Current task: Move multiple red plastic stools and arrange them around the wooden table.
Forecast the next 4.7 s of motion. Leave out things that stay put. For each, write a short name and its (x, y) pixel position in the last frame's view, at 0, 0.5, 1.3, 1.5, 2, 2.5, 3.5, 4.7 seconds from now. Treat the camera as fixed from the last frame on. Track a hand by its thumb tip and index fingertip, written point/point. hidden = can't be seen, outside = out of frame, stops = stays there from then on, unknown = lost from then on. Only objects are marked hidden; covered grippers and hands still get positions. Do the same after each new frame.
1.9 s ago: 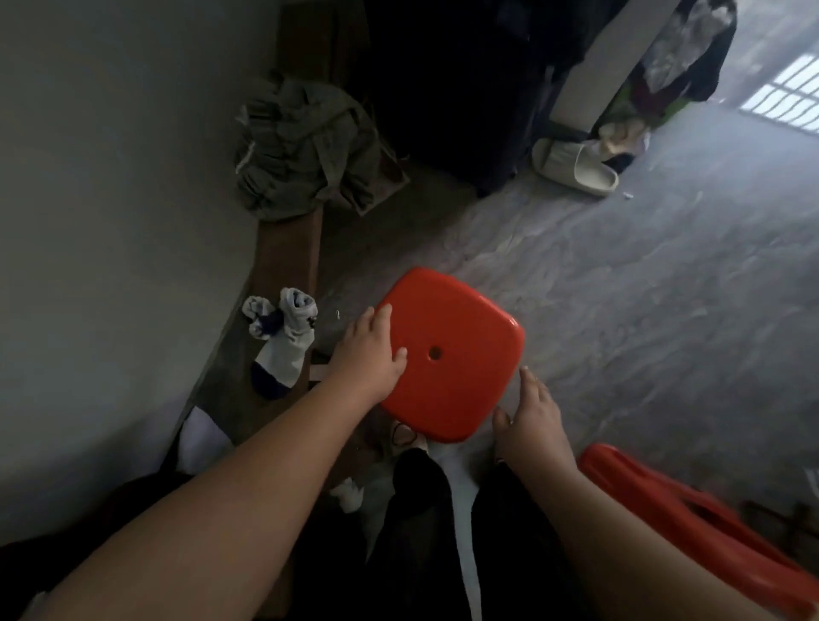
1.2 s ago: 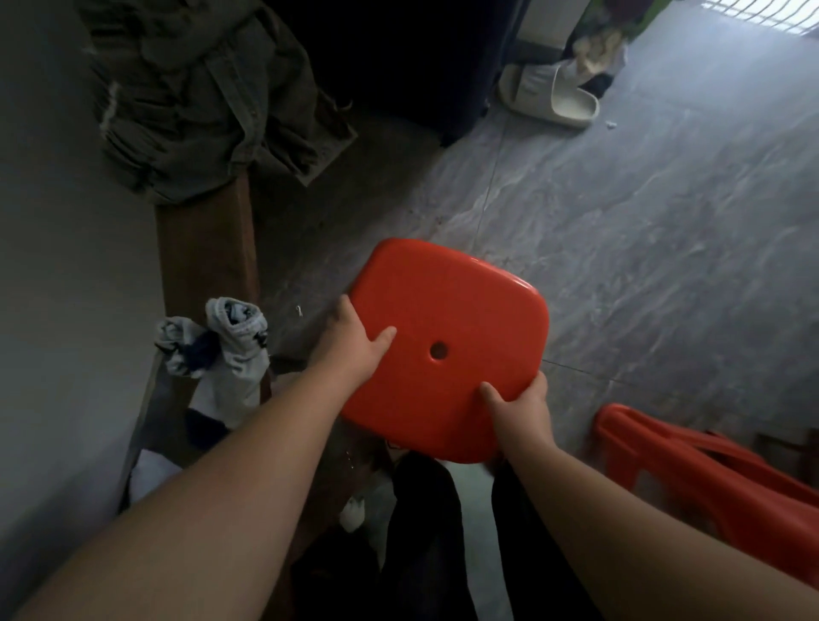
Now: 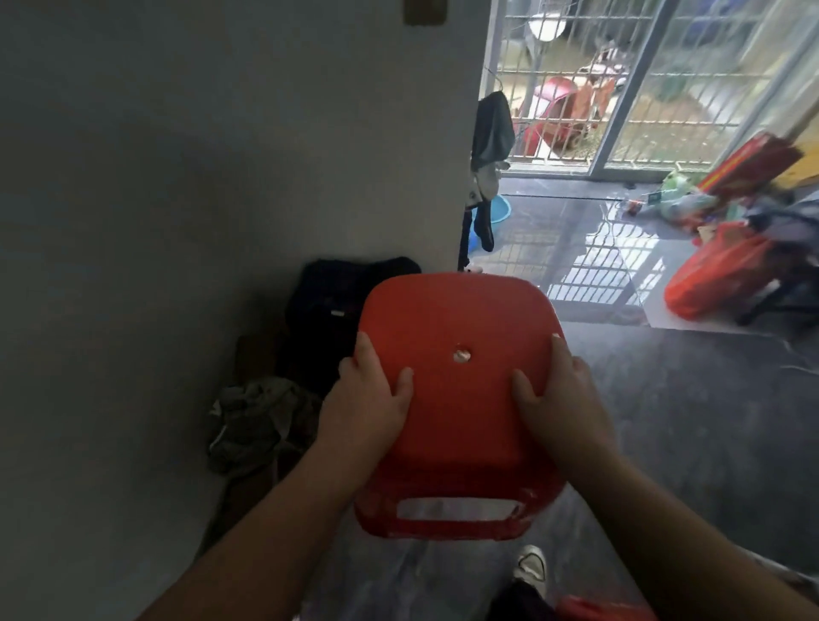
tall red plastic stool: (461, 384) (640, 282) (749, 186) (813, 195) outside outside outside outside
left hand: (408, 363)/(358, 325) (600, 250)/(567, 220) (729, 159)/(720, 137) (798, 167)/(798, 143) outside outside (815, 411)/outside outside
right hand: (515, 369)/(556, 331) (685, 282)/(727, 263) (783, 200)/outside outside outside outside outside outside/(816, 454)

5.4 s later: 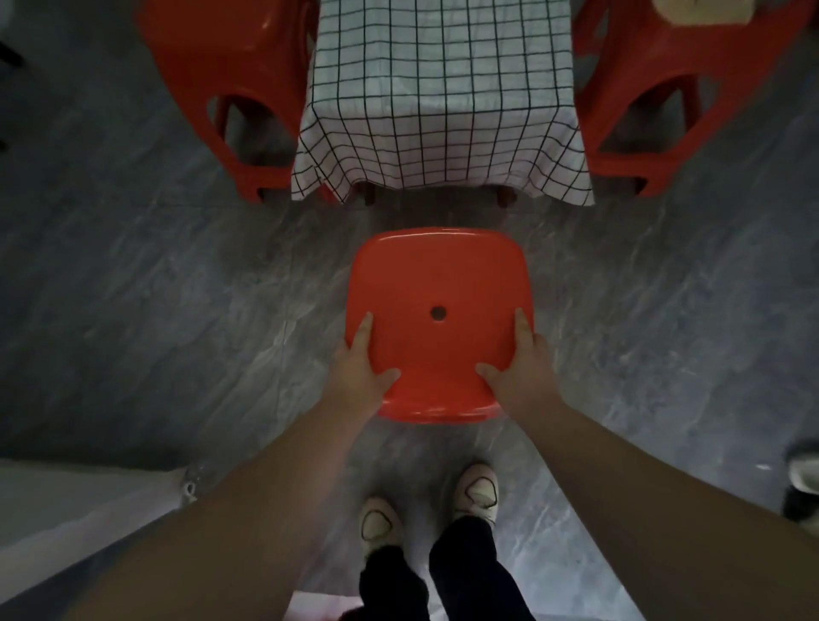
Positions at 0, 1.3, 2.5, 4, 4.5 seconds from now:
tall red plastic stool: (439, 321) (420, 385) stops
left hand: (397, 372)/(365, 309) (254, 530)/(210, 420) unknown
right hand: (480, 362)/(524, 306) (497, 549)/(536, 437) unknown

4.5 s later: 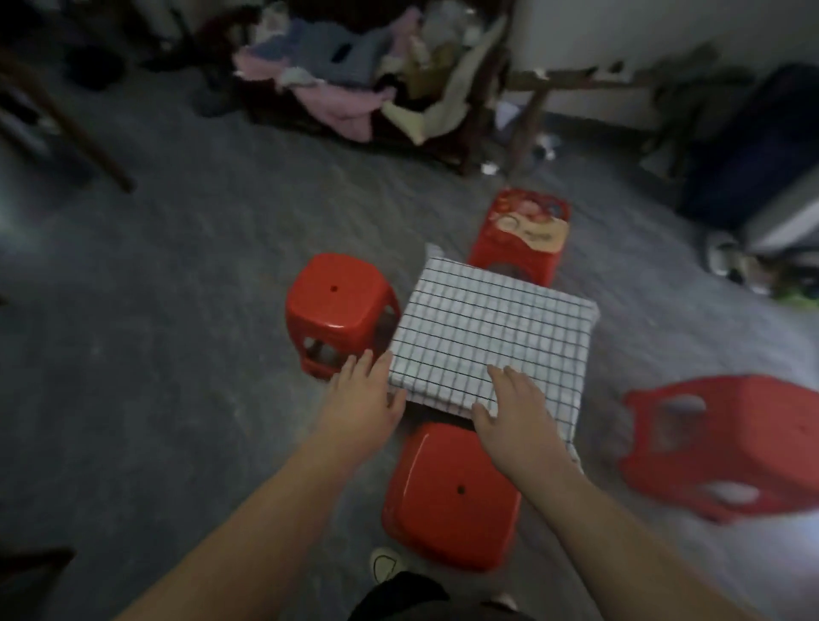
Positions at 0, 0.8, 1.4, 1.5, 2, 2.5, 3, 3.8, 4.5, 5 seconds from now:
plain red plastic stool: (456, 494) (456, 494) (458, 492) (457, 496) (435, 546) (419, 599) (414, 603) (402, 598) stops
left hand: (400, 388)/(384, 350) (451, 512)/(440, 472) (432, 510)/(424, 462) (432, 514)/(424, 465) (401, 575)/(394, 520) outside/(376, 577) outside/(370, 589) outside outside outside
right hand: (476, 401)/(492, 364) (515, 535)/(531, 508) (478, 527)/(520, 501) (478, 531)/(519, 506) (452, 595)/(498, 566) outside outside outside outside outside

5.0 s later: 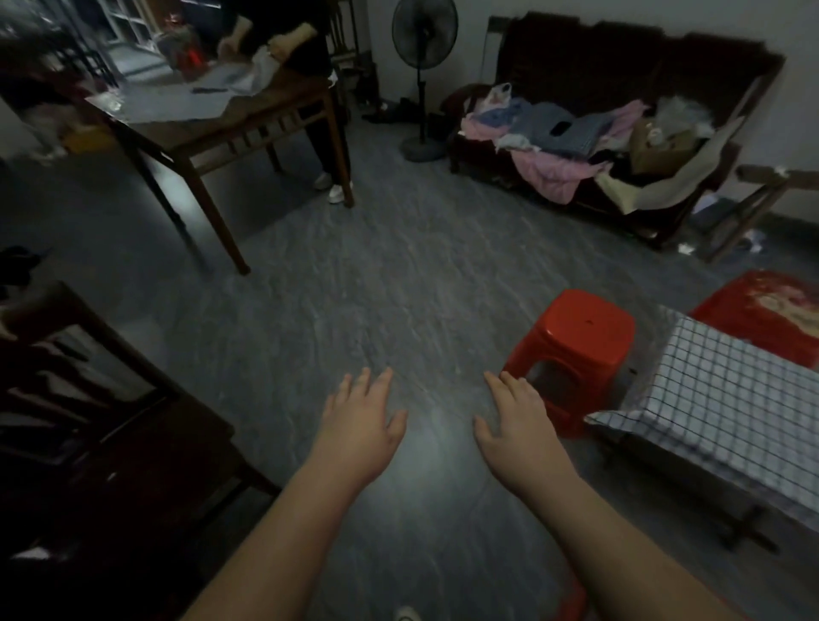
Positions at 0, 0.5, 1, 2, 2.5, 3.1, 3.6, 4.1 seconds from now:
plain red plastic stool: (576, 346) (576, 346) (576, 346) (576, 346) (576, 346) (574, 342) (566, 352) (544, 334)
left hand: (402, 407)/(384, 365) (427, 279)/(414, 255) (471, 181)/(456, 176) (579, 155)/(593, 148) (634, 198)/(656, 201) (594, 293)/(617, 297) (571, 304)/(602, 303) (546, 285)/(575, 286)
right hand: (475, 415)/(491, 371) (491, 278)/(503, 254) (527, 189)/(539, 175) (608, 179)/(635, 182) (624, 230)/(645, 248) (577, 314)/(584, 337) (561, 326)/(574, 350) (535, 305)/(547, 324)

